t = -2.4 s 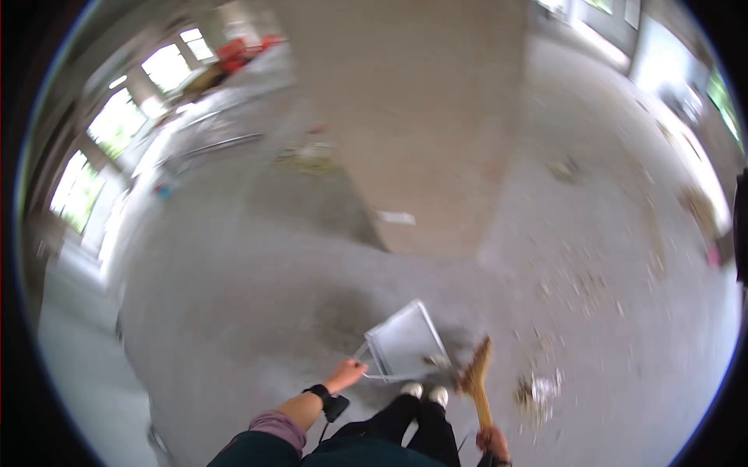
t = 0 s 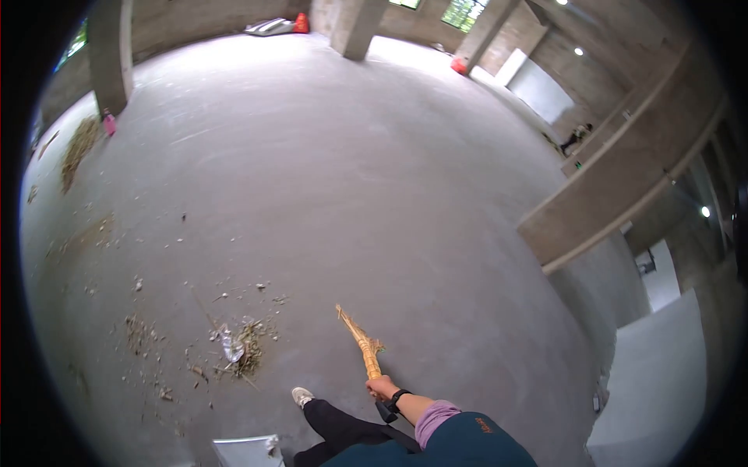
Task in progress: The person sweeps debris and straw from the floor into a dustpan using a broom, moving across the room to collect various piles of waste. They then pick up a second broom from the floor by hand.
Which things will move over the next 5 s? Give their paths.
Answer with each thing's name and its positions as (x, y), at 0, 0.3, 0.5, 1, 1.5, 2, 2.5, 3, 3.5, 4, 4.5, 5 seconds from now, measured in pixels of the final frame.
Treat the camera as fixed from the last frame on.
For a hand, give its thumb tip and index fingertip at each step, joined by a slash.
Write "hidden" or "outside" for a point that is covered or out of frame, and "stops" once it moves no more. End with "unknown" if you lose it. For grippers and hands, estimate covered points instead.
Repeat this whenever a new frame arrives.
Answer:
straw hand broom: hidden (352, 339) (325, 345) (308, 326) (252, 350) (232, 339) (228, 361) (201, 375) (220, 317) (203, 396) (193, 361) (186, 359)
metal dustpan with wire handle: hidden (218, 419) (206, 397) (204, 403) (195, 402) (183, 400) (203, 395) (197, 400) (174, 397) (166, 407) (168, 408) (174, 420)
clump of straw debris and crumpled foil: (238, 347) (238, 347) (238, 347) (238, 347) (227, 355) (195, 353) (212, 356) (182, 384) (169, 388) (152, 397) (136, 408) (136, 408)

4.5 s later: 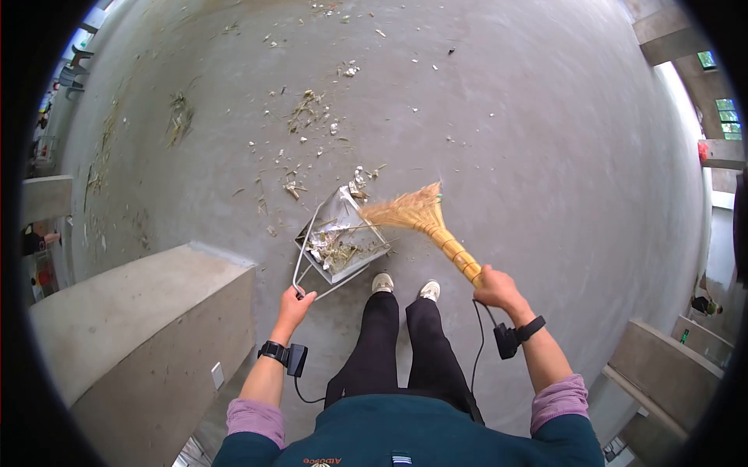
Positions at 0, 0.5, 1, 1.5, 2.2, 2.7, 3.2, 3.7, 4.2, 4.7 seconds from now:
straw hand broom: (435, 229) (403, 201) (365, 257) (465, 271) (501, 316) (391, 238) (415, 237) (349, 209) (432, 228) (465, 199)
metal dustpan with wire handle: (340, 238) (327, 246) (323, 250) (343, 265) (327, 297) (293, 295) (277, 273) (282, 270) (278, 273) (290, 252)
clump of straw debris and crumpled foil: (331, 248) (331, 248) (319, 259) (340, 276) (331, 316) (300, 314) (285, 288) (289, 283) (285, 288) (301, 269)
left hand: (314, 295)/(303, 298) (302, 300)/(293, 306) (300, 301)/(293, 306) (290, 303)/(288, 311) (279, 312)/(279, 324) (249, 319)/(253, 332) (235, 329)/(238, 337) (235, 324)/(237, 332) (239, 317)/(240, 325) (234, 320)/(236, 329)
right hand: (482, 290)/(487, 276) (410, 262)/(418, 238) (418, 315)/(408, 290) (461, 332)/(461, 330) (472, 330)/(470, 333) (365, 267)/(368, 276) (416, 286)/(416, 290) (342, 245)/(345, 250) (425, 283)/(427, 284) (429, 221)/(431, 227)

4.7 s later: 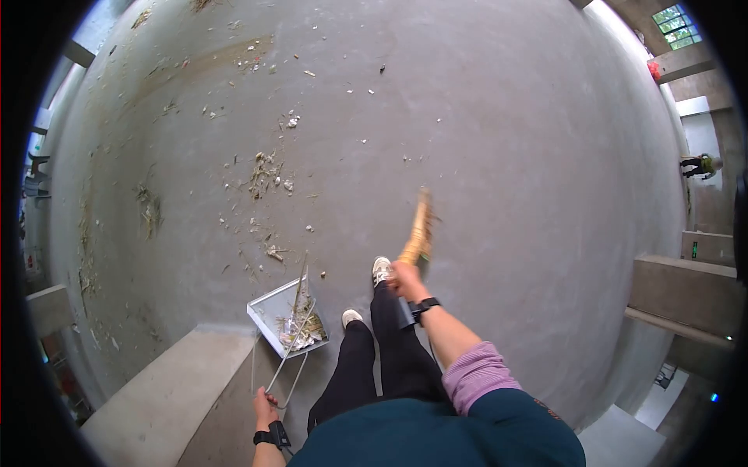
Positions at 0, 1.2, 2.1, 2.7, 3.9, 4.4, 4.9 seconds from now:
straw hand broom: (418, 236) (369, 108) (390, 69) (445, 19) outside (215, 45) (96, 219)
metal dustpan with wire handle: (288, 318) (309, 256) (315, 172) (304, 126) (303, 81) (262, 124) (288, 163)
clump of straw debris and crumpled foil: (300, 330) (320, 274) (328, 184) (316, 136) (313, 86) (275, 123) (295, 161)
left hand: (261, 387)/(265, 393) (257, 335)/(262, 344) (262, 239)/(267, 247) (259, 186)/(262, 195) (256, 131)/(258, 137) (273, 162)/(290, 176) (306, 171)/(318, 178)
right hand: (392, 265)/(396, 269) (399, 165)/(397, 159) (376, 100)/(388, 101) (446, 41)/(452, 44) (432, 10)/(430, 12) (322, 5)/(298, 7) (193, 84)/(164, 116)

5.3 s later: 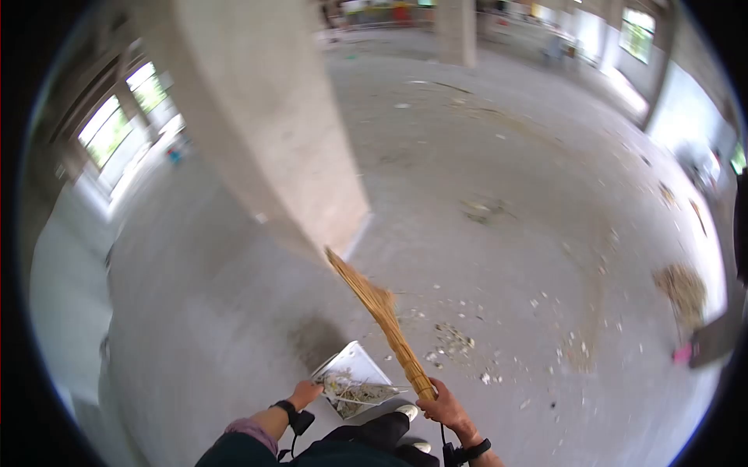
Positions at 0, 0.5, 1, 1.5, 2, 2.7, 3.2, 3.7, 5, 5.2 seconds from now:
straw hand broom: (387, 321) outside hidden hidden hidden hidden hidden hidden hidden hidden
metal dustpan with wire handle: (353, 381) (389, 426) outside outside outside (591, 431) (617, 432) (648, 445) hidden hidden
clump of straw debris and crumpled foil: (351, 391) (376, 437) outside outside outside (582, 451) (607, 453) (640, 464) hidden hidden
left hand: (322, 387)/(315, 393) (315, 414)/(303, 419) outside outside outside (564, 447)/(557, 460) (630, 436)/(624, 448) unknown
right hand: (418, 405)/(427, 380) outside unknown

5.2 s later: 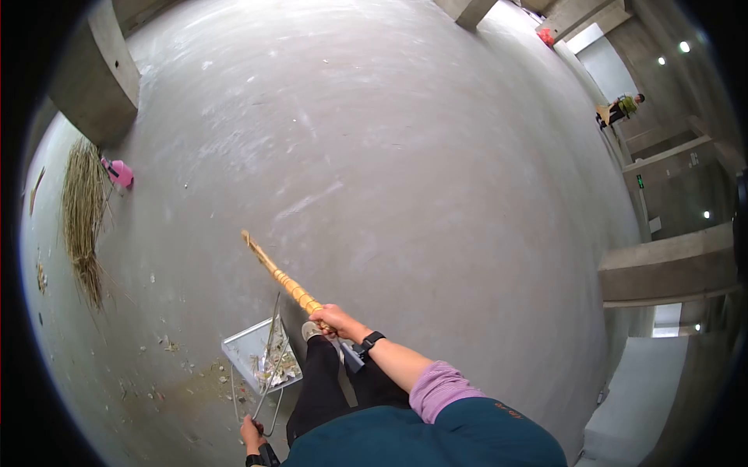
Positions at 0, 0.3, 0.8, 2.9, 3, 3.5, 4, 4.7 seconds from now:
straw hand broom: (283, 278) (365, 229) (471, 222) (407, 38) (402, 89) (373, 246) (461, 186) (421, 208)
metal dustpan with wire handle: (263, 357) (260, 333) (309, 340) (323, 96) (332, 166) (352, 313) (359, 306) (378, 290)
clump of straw debris and crumpled foil: (276, 368) (272, 346) (323, 351) (336, 103) (346, 173) (362, 318) (371, 311) (391, 296)
left hand: (247, 414)/(251, 421) (241, 390)/(246, 398) (278, 421)/(282, 428) (308, 140)/(316, 147) (329, 243)/(337, 249) (356, 368)/(361, 373) (361, 367)/(365, 371) (384, 364)/(388, 368)
right hand: (312, 315)/(316, 317) (375, 276)/(381, 272) (457, 243)/(455, 245) (406, 54)/(413, 58) (401, 117)/(410, 116) (393, 270)/(388, 267) (462, 212)/(463, 209) (451, 231)/(444, 231)

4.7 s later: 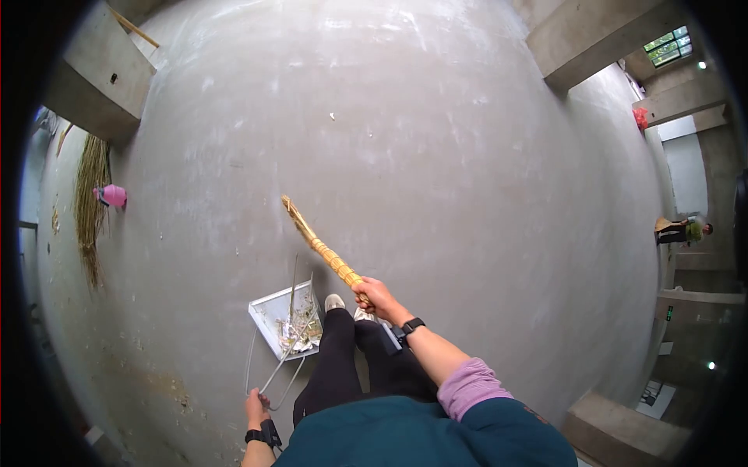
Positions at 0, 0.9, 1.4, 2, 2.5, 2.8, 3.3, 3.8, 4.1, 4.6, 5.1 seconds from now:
straw hand broom: (323, 248) (484, 175) (351, 211) (485, 119) (375, 148) (260, 209) (323, 113) (507, 17) outside outside (477, 12)
metal dustpan with wire handle: (288, 321) (313, 302) (305, 301) (278, 297) (278, 311) (275, 319) (276, 307) (283, 205) (301, 36) (289, 3) (307, 55)
clump of straw debris and crumpled foil: (299, 333) (326, 312) (320, 310) (293, 309) (291, 320) (287, 324) (291, 316) (301, 220) (311, 42) (287, 10) (317, 60)
left hand: (254, 388)/(256, 393) (285, 391)/(291, 400) (269, 394)/(273, 401) (257, 378)/(262, 390) (274, 396)/(280, 404) (275, 383)/(281, 388) (269, 374)/(275, 381) (209, 286)/(220, 298) (258, 33)/(260, 34) (280, 3)/(279, 6) (252, 71)/(253, 72)
right hand: (354, 287)/(352, 284) (467, 199)/(473, 199) (364, 258)/(370, 243) (470, 181)/(491, 166) (367, 181)/(374, 177) (265, 253)/(276, 234) (353, 143)/(356, 147) (520, 62)/(522, 68) outside outside (476, 23)/(483, 27)

